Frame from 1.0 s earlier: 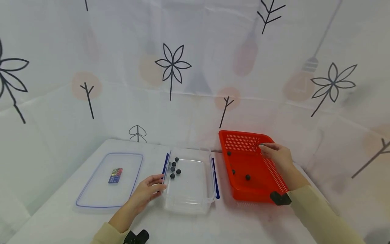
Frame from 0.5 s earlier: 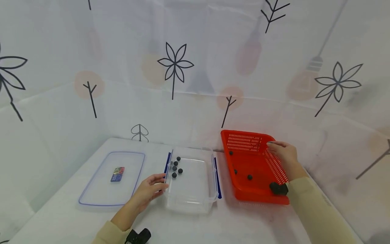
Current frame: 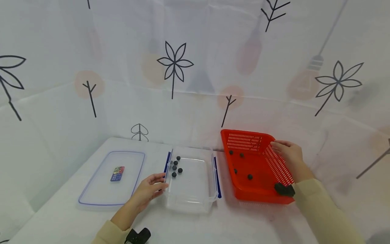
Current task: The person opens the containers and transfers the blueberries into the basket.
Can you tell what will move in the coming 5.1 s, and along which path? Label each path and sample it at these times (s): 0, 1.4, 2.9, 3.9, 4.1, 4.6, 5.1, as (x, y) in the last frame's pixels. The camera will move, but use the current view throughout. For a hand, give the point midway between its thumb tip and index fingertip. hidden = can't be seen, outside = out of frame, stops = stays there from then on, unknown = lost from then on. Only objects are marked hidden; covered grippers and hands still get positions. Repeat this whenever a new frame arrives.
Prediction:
right hand: (278, 142) (250, 155) (206, 145) (186, 159) (186, 165) (186, 173) (183, 167)

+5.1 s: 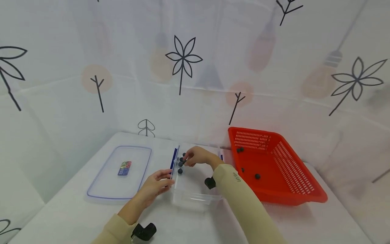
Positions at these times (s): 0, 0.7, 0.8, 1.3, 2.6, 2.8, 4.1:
dark blueberry: (184, 161) (192, 157) (196, 159) (222, 171) hidden hidden (256, 166)
right hand: (190, 164) (197, 159) (201, 162) (228, 173) (282, 146) (284, 145) (279, 158)

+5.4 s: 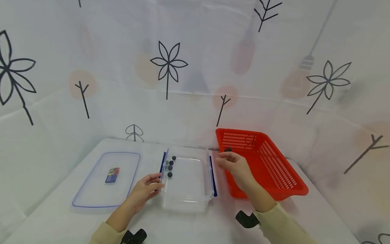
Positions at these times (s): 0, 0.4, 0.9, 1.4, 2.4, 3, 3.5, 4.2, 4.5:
dark blueberry: (169, 175) (169, 175) (169, 175) (169, 175) (169, 175) (168, 173) (168, 164) (189, 175) (212, 172)
right hand: (224, 157) (212, 155) (199, 150) (189, 145) (176, 173) (174, 173) (174, 167) (195, 178) (218, 175)

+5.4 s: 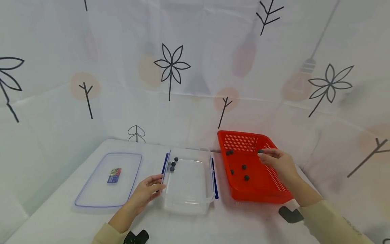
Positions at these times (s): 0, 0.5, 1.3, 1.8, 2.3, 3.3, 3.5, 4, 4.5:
right hand: (267, 153) (273, 145) (266, 155) (247, 158) (227, 156) (199, 145) (198, 142) (188, 148) (183, 159)

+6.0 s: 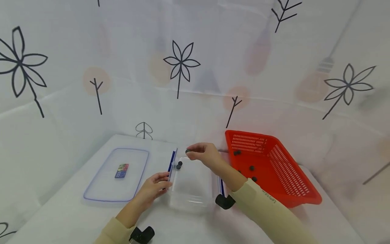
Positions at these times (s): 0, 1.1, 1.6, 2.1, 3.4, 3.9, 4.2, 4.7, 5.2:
dark blueberry: (188, 152) (264, 142) (265, 151) (267, 162) stops
right hand: (193, 152) (270, 141) (275, 151) (276, 151) (245, 160) (229, 160) (219, 159) (205, 156) (196, 147)

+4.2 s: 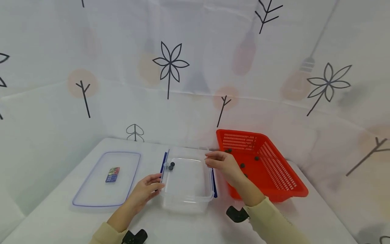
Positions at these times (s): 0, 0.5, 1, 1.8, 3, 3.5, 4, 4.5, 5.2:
dark blueberry: (172, 164) (172, 164) (172, 164) (172, 164) (179, 166) (177, 153) (200, 166) (240, 171) (264, 150)
right hand: (211, 158) (197, 155) (188, 147) (182, 159) (185, 169) (181, 154) (204, 168) (245, 173) (269, 152)

